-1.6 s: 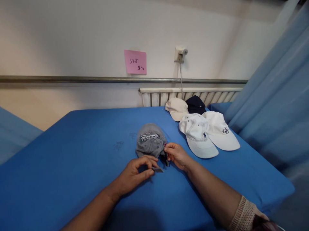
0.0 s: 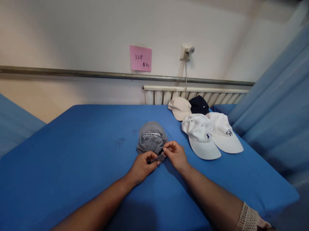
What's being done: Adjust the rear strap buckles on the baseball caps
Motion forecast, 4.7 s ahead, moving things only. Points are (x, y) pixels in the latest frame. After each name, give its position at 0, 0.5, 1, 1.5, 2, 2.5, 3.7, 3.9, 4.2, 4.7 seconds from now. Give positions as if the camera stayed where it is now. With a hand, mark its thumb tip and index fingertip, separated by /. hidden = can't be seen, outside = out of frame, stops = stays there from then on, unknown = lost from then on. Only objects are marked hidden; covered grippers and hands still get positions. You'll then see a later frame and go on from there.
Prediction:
left hand: (160, 162)/(157, 162) (156, 159)/(153, 157) (155, 159)/(150, 158) (152, 154)/(153, 156) (167, 188)/(168, 185) (154, 152)/(154, 156) (156, 160)/(155, 162) (157, 161)/(155, 162) (156, 162)/(155, 163) (155, 159)/(154, 159)
right hand: (162, 148)/(165, 148) (157, 163)/(153, 158) (156, 164)/(152, 159) (160, 156)/(159, 151) (160, 156)/(160, 150) (159, 156)/(159, 151) (157, 163)/(155, 157) (158, 163)/(155, 157) (157, 165)/(153, 159) (157, 163)/(154, 156)

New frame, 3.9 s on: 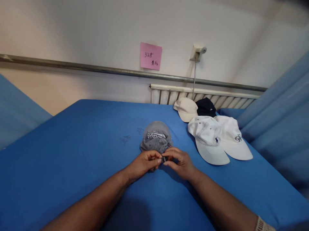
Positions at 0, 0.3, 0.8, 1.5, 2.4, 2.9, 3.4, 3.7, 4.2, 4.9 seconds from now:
left hand: (164, 161)/(162, 162) (163, 162)/(161, 163) (162, 159)/(160, 159) (166, 166)/(167, 159) (162, 161)/(164, 155) (164, 165)/(166, 159) (161, 157)/(160, 158) (160, 160)/(160, 161) (161, 160)/(161, 159) (159, 158)/(160, 156)
right hand: (164, 164)/(162, 157) (164, 166)/(160, 159) (163, 163)/(161, 156) (165, 159)/(167, 160) (171, 151)/(171, 155) (172, 153)/(172, 157) (167, 159)/(164, 152) (165, 162)/(161, 154) (164, 163)/(164, 159) (162, 162)/(163, 158)

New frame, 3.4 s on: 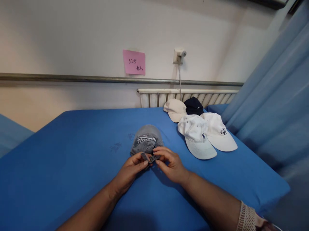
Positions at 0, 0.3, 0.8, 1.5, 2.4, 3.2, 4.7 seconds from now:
left hand: (150, 162)/(150, 162) (150, 165)/(150, 165) (151, 164)/(152, 163) (150, 162)/(151, 160) (150, 161)/(151, 162) (149, 160)/(149, 160) (152, 168)/(147, 172)
right hand: (157, 162)/(154, 156) (156, 166)/(150, 158) (155, 167)/(154, 163) (154, 165)/(155, 161) (154, 168)/(156, 162) (154, 166)/(153, 161) (153, 172)/(149, 165)

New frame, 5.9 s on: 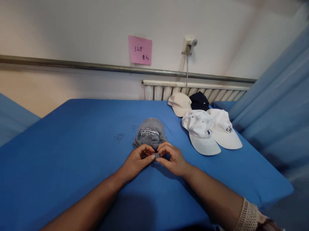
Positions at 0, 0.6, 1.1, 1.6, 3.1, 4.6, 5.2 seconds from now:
gray baseball cap with white lettering: (151, 135) (151, 136) (150, 136) (150, 136) (151, 137) (151, 141) (153, 149)
left hand: (157, 156)/(154, 154) (158, 162)/(158, 156) (157, 160)/(157, 156) (157, 159)/(158, 154) (154, 160)/(156, 159) (144, 157)/(145, 156) (148, 157)/(144, 162)
right hand: (157, 159)/(160, 157) (158, 157)/(160, 159) (162, 156)/(165, 157) (164, 152)/(164, 151) (156, 166)/(156, 163) (162, 153)/(161, 152) (167, 145)/(166, 140)

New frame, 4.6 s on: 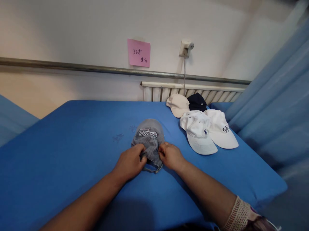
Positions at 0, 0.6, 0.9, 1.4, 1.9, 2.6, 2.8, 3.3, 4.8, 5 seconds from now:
gray baseball cap with white lettering: (149, 142) (151, 149) (151, 149) (151, 149) (148, 161) (142, 161) (142, 162) (142, 165) (135, 167) (134, 166)
left hand: (142, 157)/(144, 156) (146, 156)/(142, 161) (150, 148)/(153, 141) (150, 154)/(152, 155) (141, 152)/(144, 149) (132, 159)/(131, 158) (134, 170)/(129, 165) (126, 151)/(123, 157) (126, 152)/(123, 150) (126, 155)/(124, 154)
right hand: (160, 153)/(159, 152) (165, 145)/(163, 140) (162, 149)/(158, 150) (160, 146)/(155, 145) (158, 144)/(152, 136) (154, 157)/(154, 157) (154, 164)/(151, 160) (159, 155)/(157, 155) (149, 167)/(150, 168) (149, 167)/(149, 169)

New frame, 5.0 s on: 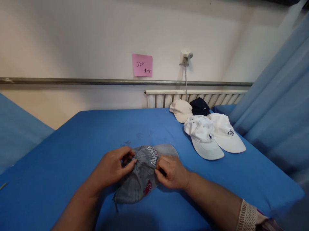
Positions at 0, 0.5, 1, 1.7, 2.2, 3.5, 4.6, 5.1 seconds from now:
gray baseball cap with white lettering: (143, 171) (144, 171) (156, 145) (176, 125) (175, 125) (173, 127) stops
left hand: (135, 161)/(133, 160) (134, 162)/(132, 160) (142, 132)/(142, 130) (170, 109)/(172, 110) (170, 109)/(172, 109) (153, 159)/(149, 164) (141, 118)/(115, 99) (138, 120)/(118, 102)
right hand: (158, 172)/(158, 174) (172, 145)/(172, 143) (176, 148)/(179, 151) (175, 141)/(174, 143) (179, 140)/(179, 141) (168, 152)/(171, 155) (192, 119)/(206, 98) (189, 120)/(196, 100)

